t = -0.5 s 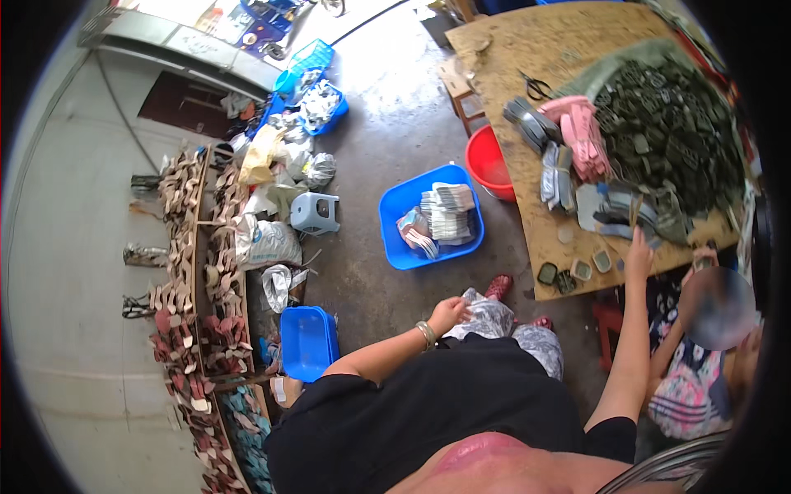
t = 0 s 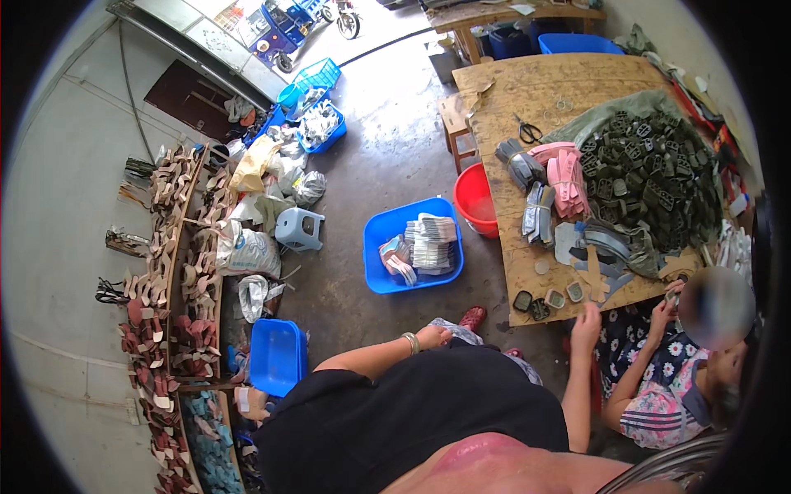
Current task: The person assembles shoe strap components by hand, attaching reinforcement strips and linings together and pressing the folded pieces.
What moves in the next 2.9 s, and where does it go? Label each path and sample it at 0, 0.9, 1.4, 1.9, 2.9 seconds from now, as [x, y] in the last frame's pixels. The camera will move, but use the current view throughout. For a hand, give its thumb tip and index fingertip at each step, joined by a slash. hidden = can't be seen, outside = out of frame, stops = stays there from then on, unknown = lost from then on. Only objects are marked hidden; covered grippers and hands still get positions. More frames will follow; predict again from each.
left hand: [453, 333]/[447, 341] [505, 173]/[514, 190] [519, 440]/[599, 453] [358, 492]/outside [413, 359]/[421, 353]
right hand: [581, 316]/[585, 306] [538, 379]/[539, 375] [524, 369]/[525, 364] [491, 369]/[497, 363] [428, 352]/[429, 349]

